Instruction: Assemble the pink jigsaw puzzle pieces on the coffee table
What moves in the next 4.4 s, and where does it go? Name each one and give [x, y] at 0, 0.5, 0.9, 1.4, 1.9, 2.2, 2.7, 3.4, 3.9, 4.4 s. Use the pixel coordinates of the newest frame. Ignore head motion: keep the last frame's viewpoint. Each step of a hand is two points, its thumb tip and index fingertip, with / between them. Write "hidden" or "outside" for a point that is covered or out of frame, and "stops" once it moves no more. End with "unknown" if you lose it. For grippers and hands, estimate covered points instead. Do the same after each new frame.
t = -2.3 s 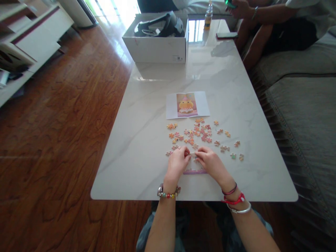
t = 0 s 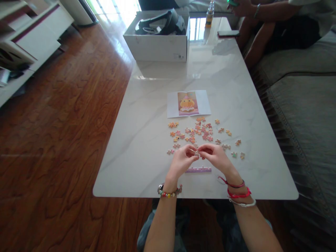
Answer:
left hand: [199, 158]/[198, 153] [200, 156]/[198, 150] [200, 156]/[198, 150] [192, 155]/[192, 151] [192, 154]/[191, 153] [191, 154]/[191, 153] [190, 154]/[192, 154] stops
right hand: [199, 153]/[198, 152] [199, 153]/[196, 151] [199, 153]/[197, 151] [202, 153]/[196, 150] [200, 153]/[196, 152] [197, 154]/[195, 155] [198, 156]/[195, 155] [194, 158]/[190, 157] [199, 155]/[195, 154] [198, 154]/[195, 155]

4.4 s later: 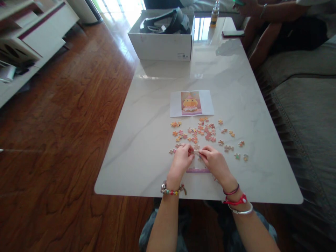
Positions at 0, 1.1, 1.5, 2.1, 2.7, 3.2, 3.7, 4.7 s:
strip of joined pale pink puzzle pieces: [196, 152] [196, 152] [195, 153] [188, 152] [198, 153] [198, 154] [198, 154] [193, 155]
left hand: [191, 155]/[194, 154] [195, 153]/[194, 152] [194, 155]/[193, 152] [178, 150]/[182, 146] [196, 159]/[196, 153] [198, 159]/[196, 153] [198, 160]/[196, 153] [186, 159]/[187, 155]

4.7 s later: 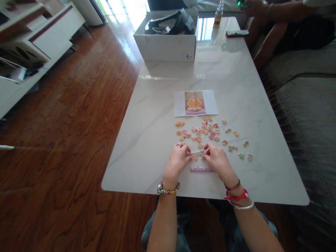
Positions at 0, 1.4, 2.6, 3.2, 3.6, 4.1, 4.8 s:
left hand: [190, 157]/[191, 154] [200, 156]/[203, 155] [185, 154]/[186, 154] [190, 157]/[184, 151] [188, 158]/[185, 150] [195, 142]/[189, 146] [187, 131]/[184, 135]
right hand: [205, 155]/[203, 151] [204, 156]/[205, 159] [207, 153]/[204, 146] [204, 150]/[201, 147] [206, 143]/[201, 145] [215, 144]/[211, 143] [216, 131]/[210, 131]

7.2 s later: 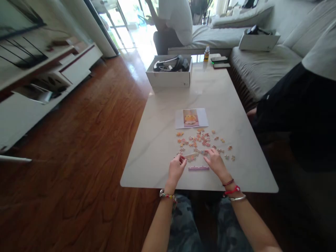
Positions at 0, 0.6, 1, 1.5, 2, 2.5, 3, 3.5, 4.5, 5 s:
strip of joined pale pink puzzle pieces: [192, 155] [195, 149] [196, 150] stops
left hand: [186, 159]/[186, 159] [194, 153]/[192, 153] [194, 153]/[192, 153] [194, 153]/[192, 153] [196, 152]/[192, 153] [197, 154]/[192, 151] [195, 154]/[193, 152] [194, 150]/[192, 150] [191, 156]/[191, 154] [196, 153]/[194, 151]
right hand: [205, 155]/[203, 151] [201, 151]/[199, 150] [201, 153]/[198, 151] [199, 152]/[198, 151] [198, 152]/[198, 153] [200, 152]/[198, 152] [201, 155]/[197, 154] [207, 146]/[205, 143] [207, 152]/[206, 150] [199, 152]/[197, 152]

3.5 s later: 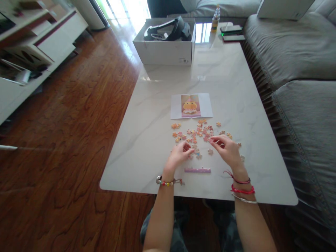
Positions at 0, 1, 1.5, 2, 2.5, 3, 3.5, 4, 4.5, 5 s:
left hand: [194, 150]/[191, 149] [189, 156]/[189, 154] [195, 153]/[193, 151] [196, 154]/[194, 152] [183, 145]/[183, 145] [184, 145]/[184, 145] [190, 150]/[190, 148] [192, 147]/[192, 149] [184, 112]/[182, 117] [183, 112]/[182, 117]
right hand: [211, 145]/[208, 142] [210, 152]/[209, 150] [199, 152]/[198, 152] [206, 147]/[201, 145] [211, 147]/[209, 144] [205, 148]/[201, 146] [202, 153]/[199, 150] [207, 145]/[204, 145] [216, 105]/[211, 109] [217, 106]/[213, 109]

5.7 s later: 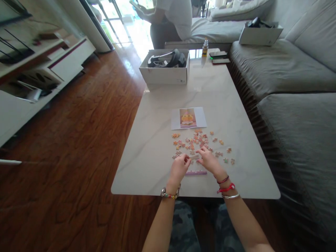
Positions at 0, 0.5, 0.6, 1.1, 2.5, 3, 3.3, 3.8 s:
strip of joined pale pink puzzle pieces: [194, 157] [194, 158] [194, 159] [195, 160] [188, 158] [185, 158] stops
left hand: [190, 161]/[190, 162] [193, 162]/[194, 159] [194, 162]/[195, 158] [195, 164]/[196, 164] [188, 165]/[191, 161] [188, 163]/[190, 161] [193, 165]/[194, 165] [197, 164]/[200, 162]
right hand: [199, 161]/[196, 155] [199, 160]/[196, 159] [198, 160]/[196, 159] [197, 158]/[197, 157] [196, 158]/[196, 159] [202, 159]/[199, 158] [204, 161]/[202, 160] [218, 156]/[216, 155]

